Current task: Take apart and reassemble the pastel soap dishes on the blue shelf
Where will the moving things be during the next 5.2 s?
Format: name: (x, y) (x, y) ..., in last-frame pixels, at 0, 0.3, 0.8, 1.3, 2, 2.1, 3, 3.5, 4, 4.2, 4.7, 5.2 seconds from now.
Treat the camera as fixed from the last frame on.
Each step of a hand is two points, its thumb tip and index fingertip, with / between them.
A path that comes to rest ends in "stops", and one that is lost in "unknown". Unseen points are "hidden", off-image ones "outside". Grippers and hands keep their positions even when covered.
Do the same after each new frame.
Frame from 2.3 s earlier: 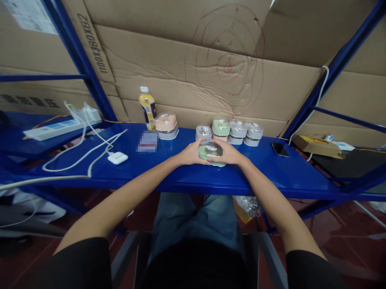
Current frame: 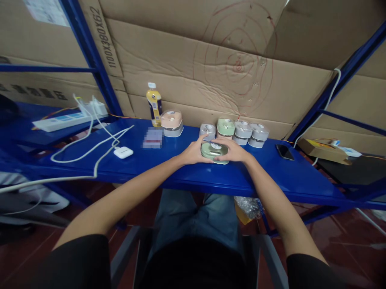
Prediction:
green soap dish: (214, 151) (214, 151) (213, 151) (201, 152) (196, 126) (203, 121) (210, 123) stops
pink soap dish: (171, 119) (171, 119) (171, 119) (171, 119) (171, 119) (171, 119) (176, 119) (179, 119) (187, 118) (209, 144) (212, 154) (209, 145)
left hand: (214, 163)/(211, 135) (213, 165)/(211, 136) (213, 165)/(210, 138) (202, 163)/(194, 143) (200, 137)/(189, 123) (206, 131)/(194, 118) (188, 119)/(171, 103) (184, 128)/(171, 116) (189, 131)/(180, 112) (204, 157)/(206, 134) (208, 165)/(212, 143) (203, 154)/(205, 149)
right hand: (214, 160)/(208, 142) (214, 161)/(207, 143) (214, 161)/(206, 144) (206, 157)/(207, 139) (211, 149)/(213, 143) (212, 148)/(213, 142) (213, 148)/(214, 144) (213, 149)/(215, 145) (217, 142)/(218, 140) (212, 153)/(215, 132) (216, 151)/(217, 139) (226, 146)/(230, 143)

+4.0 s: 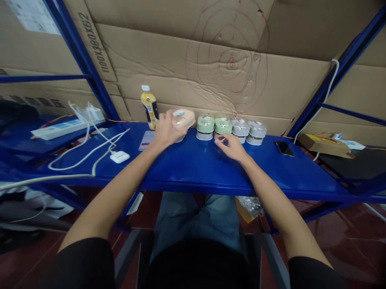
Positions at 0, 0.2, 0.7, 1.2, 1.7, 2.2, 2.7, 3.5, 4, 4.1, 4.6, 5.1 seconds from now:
pink soap dish: (182, 120) (205, 145) (209, 154) (205, 146) (194, 141) (210, 151) (211, 152) (189, 133) (188, 130) stops
gray soap dish: (168, 134) (168, 134) (168, 134) (168, 134) (168, 134) (168, 134) (168, 134) (168, 134) (174, 129) (174, 128) (177, 117) (210, 153)
left hand: (186, 132)/(175, 113) (201, 158)/(203, 134) (206, 166)/(209, 143) (201, 155)/(203, 149) (193, 149)/(193, 142) (209, 164)/(208, 139) (210, 166)/(210, 140) (194, 142)/(180, 132) (182, 132)/(173, 121) (180, 132)/(167, 122) (180, 126)/(166, 112) (211, 166)/(214, 139)
right hand: (214, 142)/(215, 139) (209, 153)/(212, 132) (213, 151)/(214, 139) (224, 146)/(228, 142) (228, 154)/(231, 142) (208, 161)/(202, 143) (207, 162)/(202, 146) (212, 143)/(211, 146) (210, 145)/(210, 149) (210, 146)/(210, 149) (212, 141)/(213, 138) (206, 161)/(206, 139)

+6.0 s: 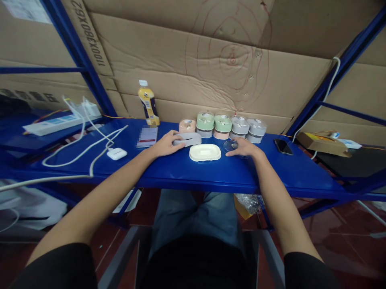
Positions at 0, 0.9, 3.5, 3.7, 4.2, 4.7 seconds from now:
green soap dish: (205, 120) (205, 120) (189, 119) stops
pink soap dish: (188, 126) (188, 126) (173, 130) stops
gray soap dish: (188, 140) (209, 151) (172, 117) stops
gray soap dish: (204, 133) (204, 133) (189, 132) stops
green soap dish: (223, 123) (223, 123) (207, 121) stops
pink soap dish: (221, 136) (221, 136) (206, 134) stops
gray soap dish: (240, 124) (240, 124) (225, 123) stops
gray soap dish: (238, 136) (238, 136) (223, 136) stops
gray soap dish: (258, 127) (258, 127) (241, 124) (241, 124) (234, 111) (209, 148)
gray soap dish: (255, 139) (255, 139) (236, 136) (236, 136) (239, 133) (239, 133)
left hand: (186, 145)/(184, 143) (207, 165)/(209, 137) unknown
right hand: (226, 155)/(229, 141) (210, 161)/(202, 141) (234, 131)/(251, 121) (235, 131)/(250, 121) (237, 123)/(244, 110) (208, 160)/(205, 139)

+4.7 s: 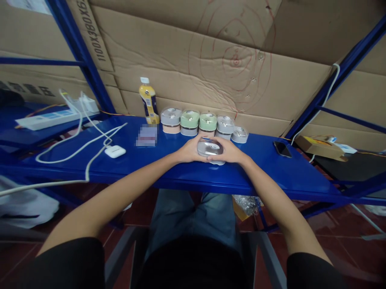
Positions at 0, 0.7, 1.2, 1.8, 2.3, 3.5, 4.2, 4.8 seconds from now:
gray soap dish: (210, 149) (210, 148) (194, 138) (211, 147) (212, 150) (254, 136) stops
gray soap dish: (239, 135) (239, 135) (239, 135) (239, 135) (239, 135) (239, 135) (239, 141) (208, 152)
left hand: (210, 162)/(209, 137) (209, 154)/(210, 151) (194, 143)/(189, 142) (209, 156)/(209, 136) (210, 166)/(209, 133) (208, 160)/(208, 144) (208, 159)/(208, 146) (209, 168)/(209, 137)
right hand: (208, 160)/(206, 139) (227, 147)/(229, 139) (228, 156)/(229, 143) (222, 144)/(223, 127) (210, 159)/(204, 142) (254, 131)/(260, 132) (234, 146)/(239, 139) (204, 163)/(205, 140)

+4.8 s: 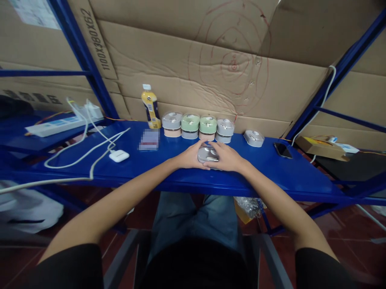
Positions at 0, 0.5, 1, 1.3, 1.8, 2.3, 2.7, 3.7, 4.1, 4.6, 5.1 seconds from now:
gray soap dish: (226, 127) (226, 127) (226, 127) (226, 127) (226, 127) (226, 127) (226, 127) (237, 115) (205, 149) (206, 153) (195, 139)
gray soap dish: (208, 154) (209, 152) (193, 142) (204, 146) (206, 152) (232, 155) (240, 139) (238, 136) stops
left hand: (210, 170)/(210, 140) (208, 160)/(208, 154) (194, 148)/(190, 145) (202, 154)/(202, 140) (207, 166)/(205, 137) (205, 158)/(204, 143) (205, 158)/(204, 146) (206, 156)/(204, 144) (203, 155)/(202, 140) (206, 163)/(207, 148) (195, 145)/(192, 145)
right hand: (205, 165)/(206, 143) (225, 150)/(229, 142) (227, 158)/(229, 145) (226, 151)/(229, 138) (200, 161)/(200, 143) (232, 165)/(238, 149) (239, 143)/(246, 137) (237, 120)/(244, 118) (215, 156)/(210, 142) (214, 152)/(215, 138) (228, 153)/(230, 142)

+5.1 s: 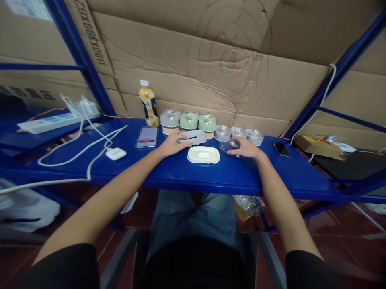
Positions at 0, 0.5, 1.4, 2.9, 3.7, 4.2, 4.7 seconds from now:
gray soap dish: (194, 137) (200, 142) (209, 152) (256, 127) stops
gray soap dish: (223, 132) (223, 132) (223, 132) (223, 132) (219, 147) (207, 151) (200, 141)
left hand: (194, 143)/(191, 143) (199, 150)/(197, 137) (208, 167)/(208, 135) (203, 151)/(201, 133) (205, 151)/(200, 132) (206, 162)/(207, 137) (198, 147)/(197, 146)
right hand: (227, 152)/(229, 140) (226, 148)/(228, 135) (205, 161)/(201, 142) (239, 128)/(248, 119) (213, 150)/(217, 139) (210, 152)/(210, 136) (224, 149)/(226, 140)

